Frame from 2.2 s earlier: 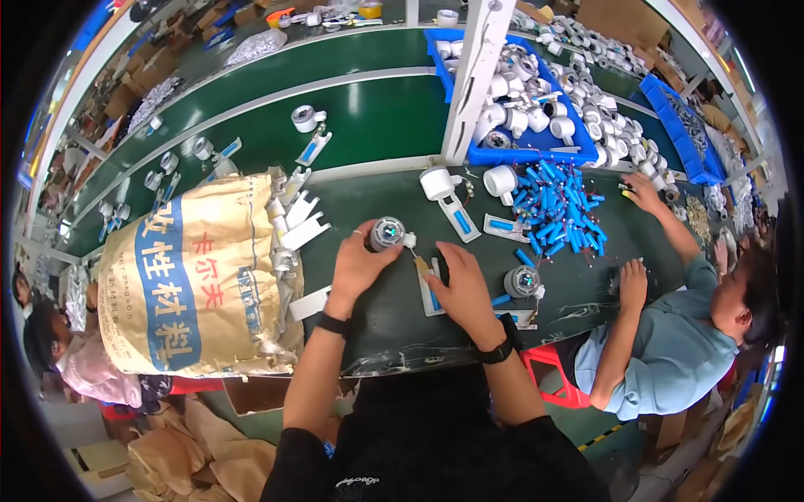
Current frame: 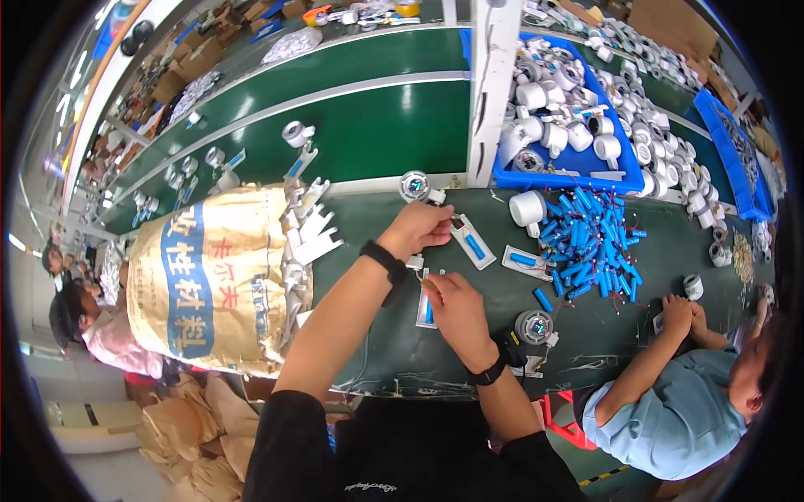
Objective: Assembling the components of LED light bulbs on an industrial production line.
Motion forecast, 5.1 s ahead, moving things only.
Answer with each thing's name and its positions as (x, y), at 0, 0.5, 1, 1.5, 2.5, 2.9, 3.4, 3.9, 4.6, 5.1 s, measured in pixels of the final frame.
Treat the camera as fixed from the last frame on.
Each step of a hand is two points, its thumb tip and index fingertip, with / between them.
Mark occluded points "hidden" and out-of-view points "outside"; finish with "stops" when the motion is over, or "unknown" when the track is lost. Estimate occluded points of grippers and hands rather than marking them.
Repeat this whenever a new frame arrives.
white round head wired to a battery holder: (410, 261) (379, 252) (365, 257) (377, 267) (382, 265) (384, 265) (363, 271) (358, 151) (208, 197) (208, 197)
white round head wired to a battery holder: (413, 187) (408, 185) (395, 184) (393, 190) (391, 189) (391, 190) (361, 215) (327, 114) (203, 189) (203, 189)
white round head wired to a battery holder: (528, 208) (528, 208) (528, 208) (528, 208) (528, 208) (528, 208) (528, 208) (528, 208) (528, 208) (451, 218)
white round head wired to a battery holder: hidden hidden hidden hidden hidden hidden (529, 225) (529, 225) (525, 206) (505, 207)
left hand: (452, 206)/(449, 217) (447, 202)/(450, 208) (446, 200)/(449, 201) (441, 216)/(444, 217) (440, 220)/(444, 219) (441, 220)/(445, 220) (419, 209)/(411, 167) (356, 138)/(342, 118) (414, 176)/(402, 172) (452, 234)/(444, 201)
right hand: (428, 291)/(430, 280) (432, 291)/(428, 279) (437, 291)/(431, 280) (430, 289)/(429, 280) (429, 290)/(427, 281) (430, 290)/(427, 281) (388, 290)/(417, 242) (378, 175)/(385, 165) (538, 203)/(545, 190) (510, 232)/(524, 205)

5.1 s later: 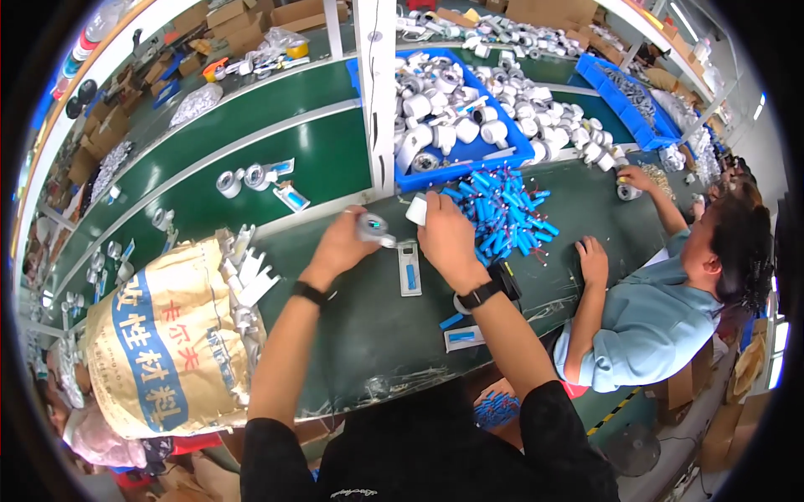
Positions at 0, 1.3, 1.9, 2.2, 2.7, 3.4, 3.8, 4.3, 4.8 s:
white round head wired to a battery holder: (372, 227) (310, 246) (309, 247) (308, 247) (309, 248) (310, 249) (310, 249) (304, 254) (292, 197)
white round head wired to a battery holder: (418, 210) (393, 249) (394, 249) (395, 248) (394, 248) (390, 248) (388, 249) (382, 252) (333, 193)
left hand: (376, 242)/(362, 215) (332, 256)/(337, 266) (332, 266)/(343, 265) (333, 268)/(344, 265) (338, 272)/(346, 266) (339, 272)/(347, 266) (339, 273)/(345, 266) (339, 274)/(342, 272) (314, 209)/(296, 187)
right hand: (426, 225)/(432, 198) (426, 257)/(426, 250) stops

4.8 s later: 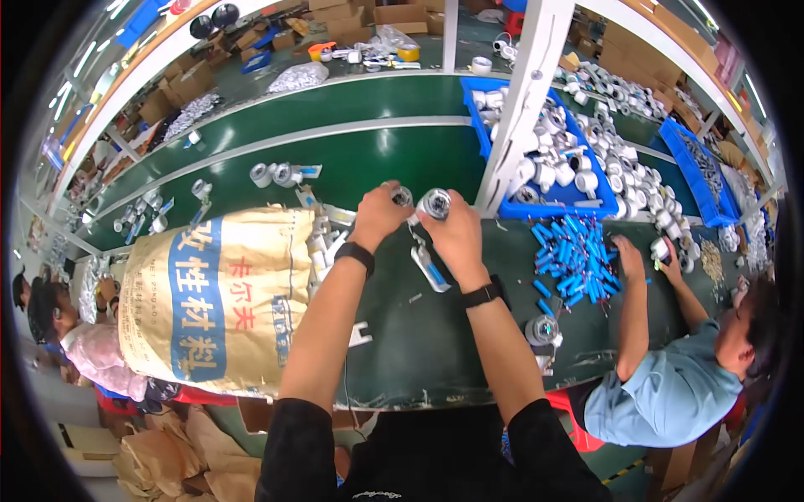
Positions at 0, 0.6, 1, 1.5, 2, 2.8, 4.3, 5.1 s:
white round head wired to a battery holder: (400, 197) (254, 172) stops
white round head wired to a battery holder: (435, 203) (429, 157) (298, 172) stops
white round head wired to a battery holder: (541, 331) (541, 331) (541, 331) (541, 331) (505, 305) (480, 280) (395, 174) (383, 174)
left hand: (411, 213)/(396, 188) (364, 185)/(341, 177) (334, 215)/(341, 212) (391, 348)/(406, 334) (487, 331)/(497, 291) (485, 296)/(479, 256) (404, 187)/(389, 164) (392, 187)/(378, 166)
right hand: (423, 218)/(443, 200) (428, 170)/(452, 154) (470, 203)/(476, 186) (553, 358)/(569, 331) (526, 326)/(541, 299) (497, 304)/(504, 290) (424, 188)/(428, 185) (411, 190)/(414, 187)

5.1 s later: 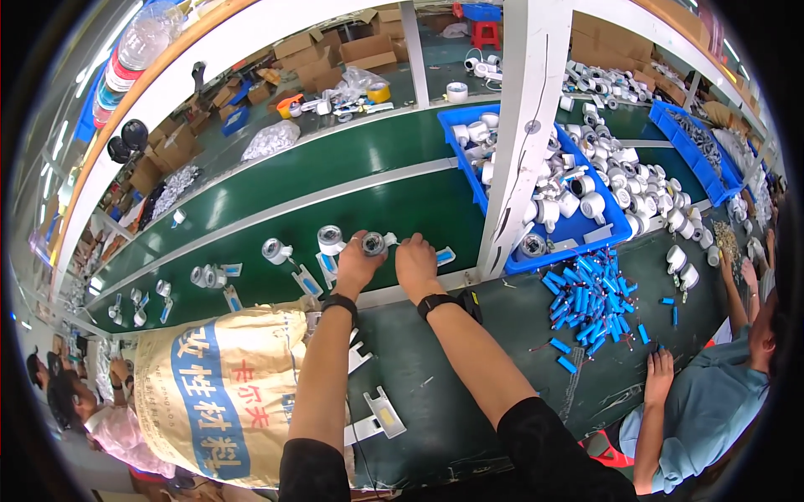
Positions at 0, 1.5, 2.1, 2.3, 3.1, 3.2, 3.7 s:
white round head wired to a battery holder: (373, 243) (316, 262) stops
white forked plastic cover: (384, 413) (425, 423) (470, 428) (469, 430) (472, 472) (476, 474) (553, 434)
blue cylindrical battery: hidden (504, 372) (555, 352) stops
yellow tape backing strips: hidden hidden (470, 431) (468, 433) (470, 478) (473, 479) (599, 435)
left hand: (386, 256)/(366, 234) (411, 414)/(420, 393) (454, 419)/(471, 400) (454, 422)/(471, 402) (462, 469)/(477, 447) (466, 471)/(482, 450) (553, 429)/(557, 413)
right hand: (406, 253)/(410, 248) (492, 410)/(493, 382) (488, 450)/(484, 446) (482, 452)/(477, 447) (481, 493)/(476, 493) (484, 493)/(481, 493) (597, 445)/(602, 443)

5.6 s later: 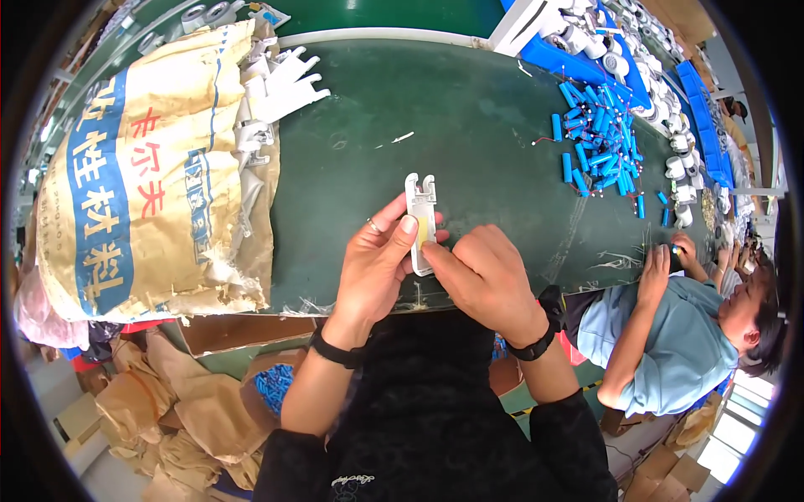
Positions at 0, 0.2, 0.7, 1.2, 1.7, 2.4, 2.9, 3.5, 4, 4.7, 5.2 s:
white forked plastic cover: (421, 223) (421, 227) (602, 232) (657, 227) (657, 227) hidden hidden hidden hidden hidden hidden
white forked plastic cover: hidden hidden hidden hidden hidden (417, 180) (459, 214) (523, 240) (629, 244) (657, 235) hidden
white forked plastic cover: hidden hidden hidden hidden hidden (362, 192) (410, 232) (457, 246) (619, 218) (455, 274) (454, 278)
white forked plastic cover: hidden hidden hidden hidden hidden (333, 231) (329, 202) stops
yellow tape backing strips: hidden hidden (606, 291) hidden hidden hidden hidden hidden (616, 321) hidden hidden
left hand: (407, 215)/(416, 190) (407, 215)/(418, 191) (587, 217)/(581, 209) (367, 103)/(362, 69) (293, 98)/(303, 75) (362, 155)/(368, 140) (424, 199)/(420, 180) (453, 219)/(450, 191) (611, 225)/(609, 212) (408, 208)/(421, 187) (427, 217)/(443, 201)
right hand: (439, 261)/(429, 253) (437, 258)/(429, 251) (620, 295)/(613, 293) (592, 260)/(575, 290) (530, 270)/(515, 286) (453, 233)/(452, 215) (446, 245)/(438, 232) (479, 246)/(479, 234) (631, 311)/(621, 311) (450, 286)/(444, 275) (437, 289)/(436, 282)

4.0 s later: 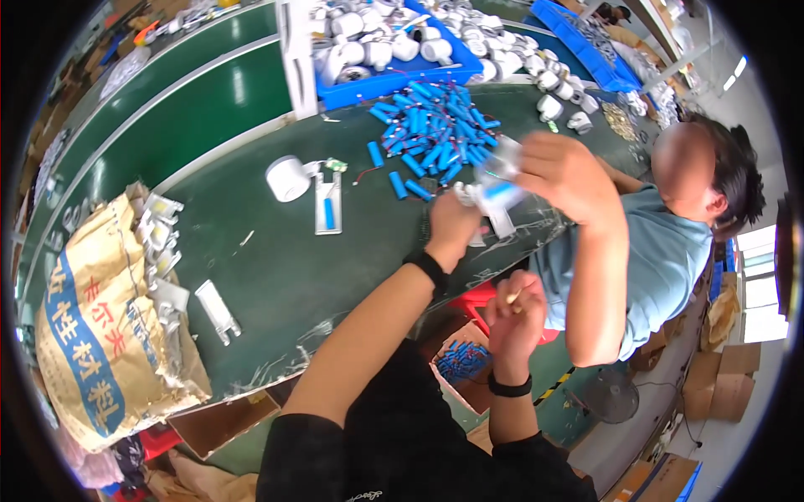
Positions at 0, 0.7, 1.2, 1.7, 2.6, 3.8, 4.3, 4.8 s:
white forked plastic cover: (498, 217) (478, 205) hidden hidden hidden hidden hidden hidden
white forked plastic cover: (467, 201) (280, 326) (284, 327) (305, 318) hidden (541, 202) stops
white forked plastic cover: (217, 311) (217, 311) (217, 311) (217, 311) hidden (283, 310) (297, 312) (338, 291)
yellow tape backing strips: (513, 300) hidden hidden hidden (442, 296) hidden hidden hidden
left hand: (484, 206)/(480, 195) (254, 294)/(274, 269) (266, 297)/(290, 274) (291, 282)/(314, 276) (275, 272)/(252, 248) (260, 312)/(268, 272) (280, 312)/(285, 276) (325, 288)/(329, 255)
right hand: (524, 283)/(515, 288) (317, 339)/(302, 334) (304, 346)/(293, 342) (325, 336)/(315, 333) (458, 252)/(445, 282) (317, 333)/(297, 323) (315, 332)/(303, 330) (366, 318)/(352, 312)

